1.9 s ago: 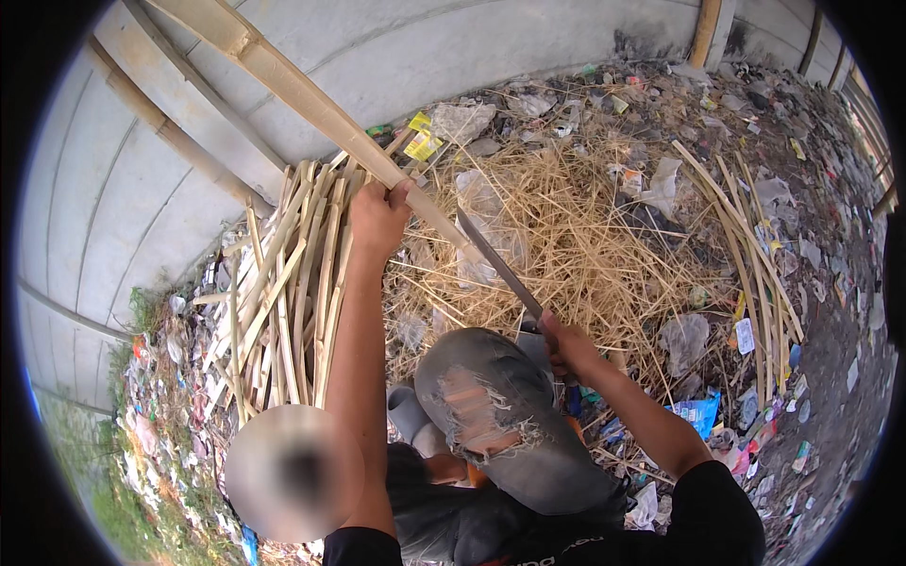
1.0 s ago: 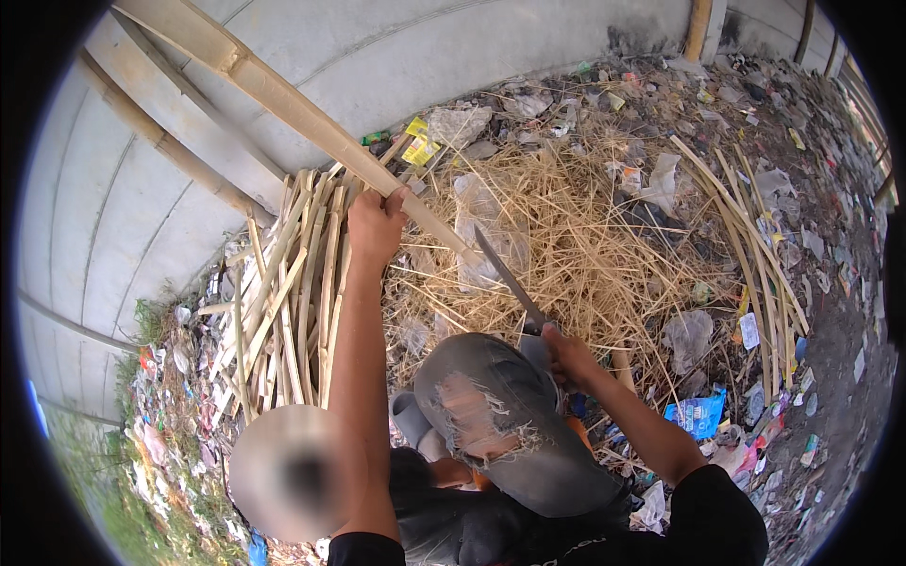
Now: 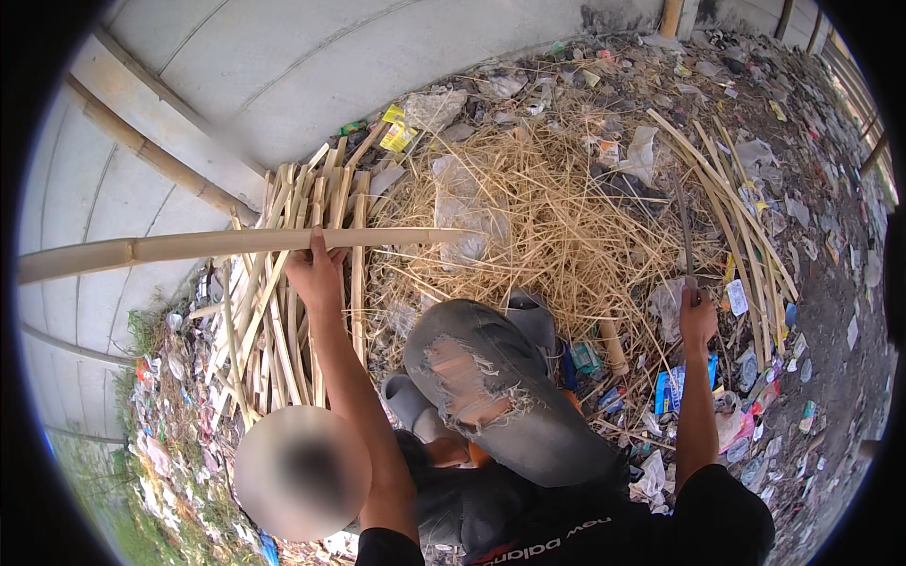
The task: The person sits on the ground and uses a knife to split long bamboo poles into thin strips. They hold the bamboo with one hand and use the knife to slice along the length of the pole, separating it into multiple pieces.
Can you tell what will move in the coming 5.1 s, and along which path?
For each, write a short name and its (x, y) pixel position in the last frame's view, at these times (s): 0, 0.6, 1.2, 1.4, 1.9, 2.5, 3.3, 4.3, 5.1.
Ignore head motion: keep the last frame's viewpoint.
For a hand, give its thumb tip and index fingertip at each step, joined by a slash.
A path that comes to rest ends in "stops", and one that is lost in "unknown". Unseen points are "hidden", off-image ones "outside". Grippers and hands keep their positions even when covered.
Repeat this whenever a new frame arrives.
long split bamboo strip: (241, 242) (384, 305) (455, 368) (463, 396) (385, 392) (368, 424) (372, 422) (406, 441) (400, 438)
machete: (688, 255) (684, 292) (684, 292) (684, 292) (684, 292) (684, 292) (684, 292) hidden hidden
blue utility knife: (569, 368) (569, 368) (592, 323) (600, 307) (617, 266) (327, 349) (348, 351) (305, 183) (318, 214)
left hand: (316, 230)/(322, 233) (306, 423)/(319, 403) (464, 511)/(428, 470) (469, 426)/(404, 374) (400, 392)/(384, 367) (347, 360)/(337, 324) (353, 363)/(345, 329) (387, 358)/(399, 346) (392, 367)/(376, 339)
right hand: (684, 288)/(691, 294) (584, 346)/(587, 340) (568, 368)/(577, 356) (575, 375)/(584, 364) (633, 276)/(631, 272) (350, 357)/(370, 330) (356, 370)/(378, 362) (343, 185)/(380, 187) (341, 210)/(387, 205)

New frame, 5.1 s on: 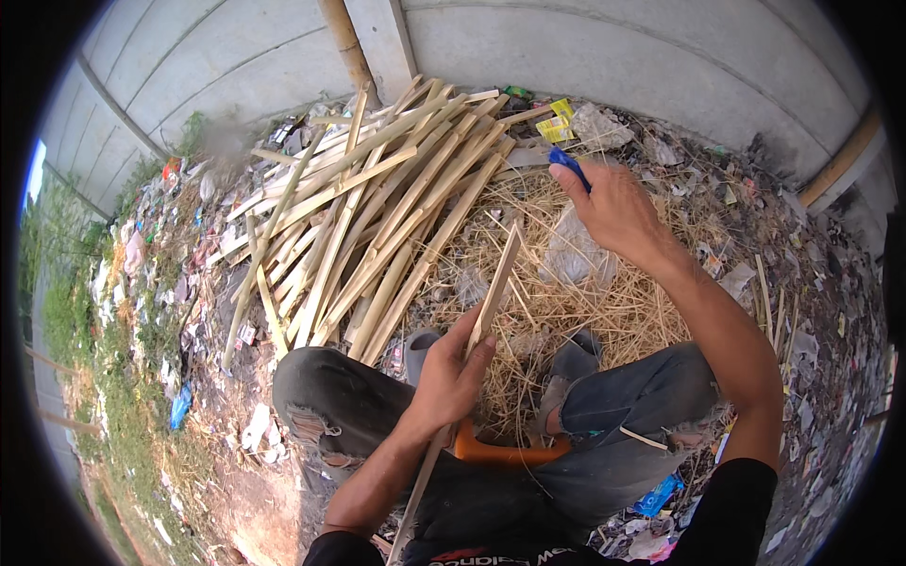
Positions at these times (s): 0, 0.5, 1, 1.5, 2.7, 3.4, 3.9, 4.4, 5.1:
long split bamboo strip: (450, 408) (444, 387) (446, 394) (440, 387) (437, 382) (440, 388) (440, 390) (451, 400) (437, 391)
blue utility knife: (571, 167) (512, 254) (566, 196) (486, 275) (541, 231) (491, 295) (558, 211) (531, 208) (485, 300)
left hand: (490, 338)/(485, 302) (473, 331)/(469, 299) (477, 345)/(477, 320) (470, 308)/(477, 309) (457, 314)/(475, 325) (477, 319)/(481, 324) (471, 330)/(478, 343) (483, 338)/(486, 350) (467, 329)/(470, 320)
right hand: (553, 171)/(581, 195) (501, 272)/(534, 274) (537, 219)/(562, 238) (479, 292)/(511, 278) (524, 246)/(558, 257) (485, 309)/(523, 298) (543, 220)/(570, 240) (524, 223)/(559, 237) (481, 308)/(517, 297)

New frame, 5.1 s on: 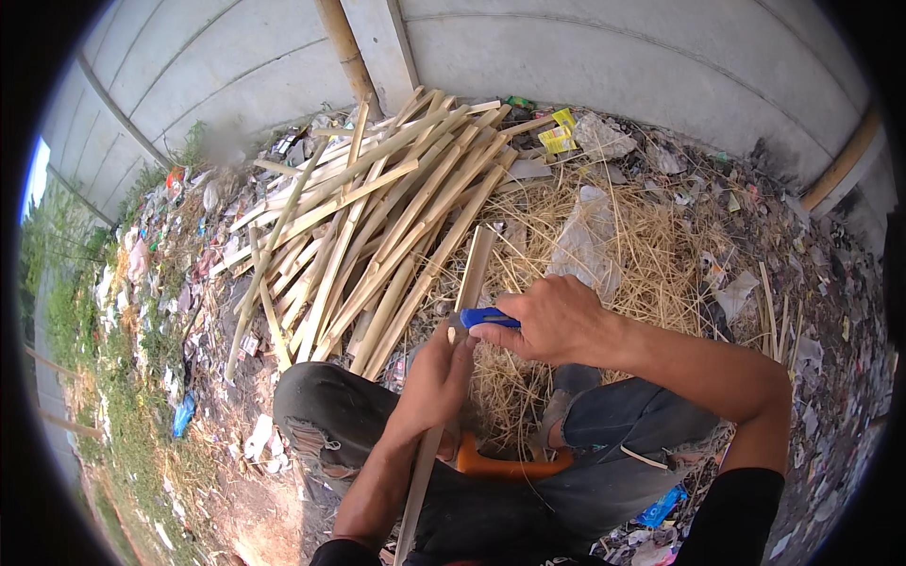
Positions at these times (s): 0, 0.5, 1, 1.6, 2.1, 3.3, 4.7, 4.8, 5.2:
long split bamboo strip: (439, 408) (443, 412) (441, 433) (445, 408) (463, 406) (438, 398) stops
blue utility knife: (487, 318) (501, 317) (503, 271) (546, 259) (557, 224) (486, 343) (494, 362) stops
left hand: (470, 346)/(473, 337) (474, 361)/(476, 357) (468, 370)/(476, 365) (468, 353)/(473, 328) (492, 359)/(480, 324) (471, 349)/(455, 320) (479, 367)/(449, 317) (476, 361)/(446, 318) (481, 358)/(455, 311)
right hand: (482, 326)/(520, 314) (493, 329)/(531, 319) (489, 300)/(528, 293) (532, 275)/(560, 281) (538, 233)/(563, 249) (481, 358)/(504, 351) (484, 373)/(486, 387) (482, 369)/(482, 383) (482, 368)/(491, 385)

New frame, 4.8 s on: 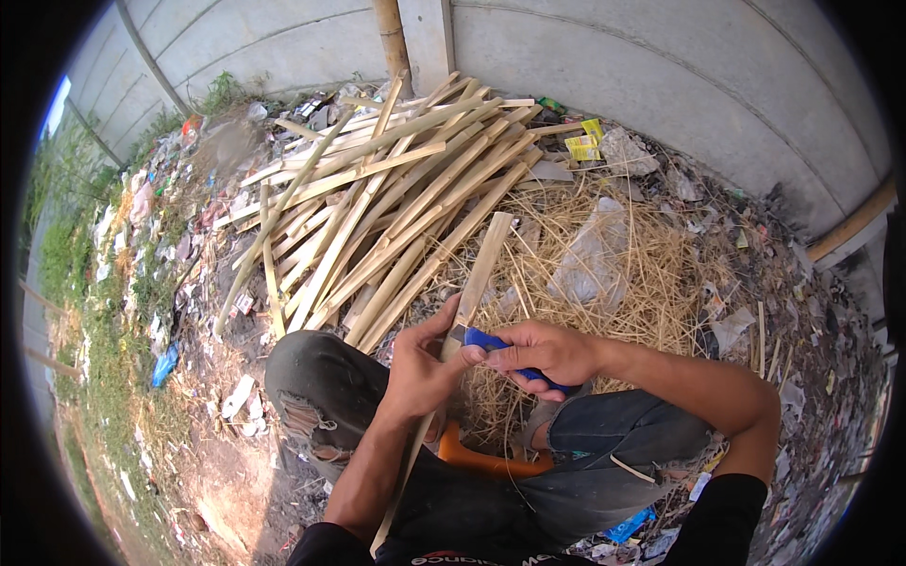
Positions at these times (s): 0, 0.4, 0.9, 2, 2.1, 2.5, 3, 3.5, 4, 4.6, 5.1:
long split bamboo strip: (439, 385) (441, 388) (431, 384) (429, 394) (429, 397) (424, 402) (432, 414) (440, 413) (450, 398) stops
blue utility knife: (504, 351) (505, 354) (490, 335) (590, 237) (558, 253) (481, 363) (527, 233) (523, 276) (586, 231) (582, 218) (547, 251)
left hand: (483, 350)/(456, 303) (490, 347)/(469, 296) (480, 341)/(452, 298) (483, 369)/(472, 302) (473, 377)/(472, 299) (455, 391)/(469, 294) (463, 402)/(489, 322) (480, 380)/(500, 321) (493, 351)/(505, 324) (488, 361)/(501, 339) (483, 357)/(496, 337)
right hand: (491, 358)/(487, 372) (492, 357)/(497, 376) (481, 346)/(481, 362) (576, 235)/(584, 264) (538, 273)/(559, 294) (474, 383)/(500, 378) (521, 255)/(539, 276) (485, 308)/(515, 300) (565, 243)/(574, 237) (558, 231)/(578, 251) (522, 272)/(547, 278)

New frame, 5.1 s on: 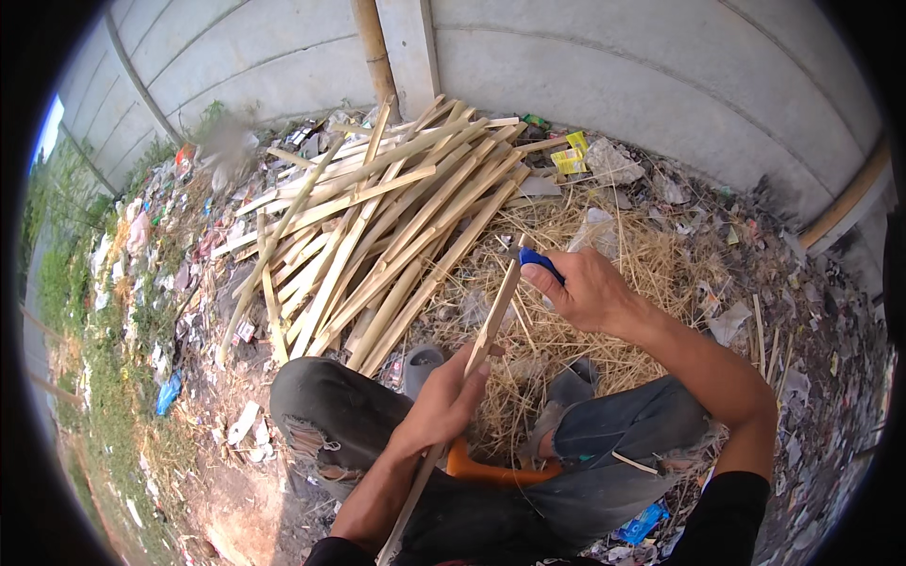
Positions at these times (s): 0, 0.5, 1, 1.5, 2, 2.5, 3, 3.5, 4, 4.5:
blue utility knife: (539, 263) (592, 223) (513, 302) (526, 277) (529, 269) (538, 254) (549, 285) (550, 252) (545, 285) (524, 305)
left hand: (486, 368)/(496, 349) (493, 374)/(506, 360) (485, 356)/(501, 362) (478, 361)/(495, 378) (479, 365)/(493, 381) (476, 362)/(493, 381) (484, 366)/(495, 385) (483, 369)/(494, 377) (482, 370)/(489, 374) (468, 351)/(477, 338)
right hand: (517, 285)/(542, 289) (575, 228)/(589, 249) (499, 324)/(532, 315) (508, 307)/(540, 300) (521, 286)/(550, 281) (525, 278)/(552, 284) (541, 279)/(564, 289) (530, 284)/(560, 295) (531, 289)/(554, 294) (519, 311)/(552, 315)

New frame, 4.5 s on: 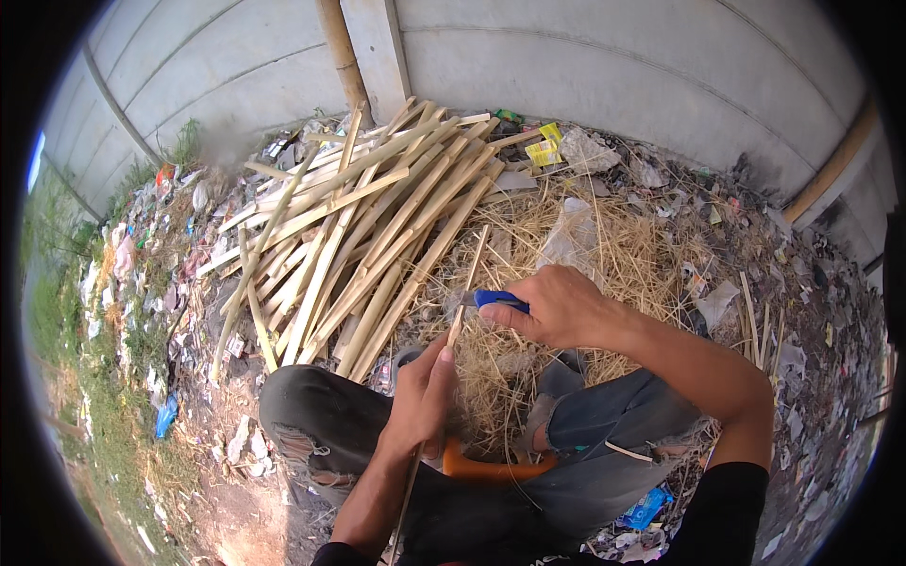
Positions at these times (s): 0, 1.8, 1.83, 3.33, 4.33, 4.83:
blue utility knife: (498, 300) (521, 235) (521, 240) (545, 220) (569, 204) (500, 278)
left hand: (446, 350)/(457, 336) (466, 362)/(442, 331) (467, 362)/(444, 332) (460, 357)/(478, 342) (454, 361)/(479, 351) (450, 353)/(477, 345)
right hand: (492, 306)/(529, 308) (504, 238)/(540, 268) (505, 241)/(539, 273) (538, 237)/(553, 231) (541, 218)/(558, 227) (498, 281)/(516, 283)

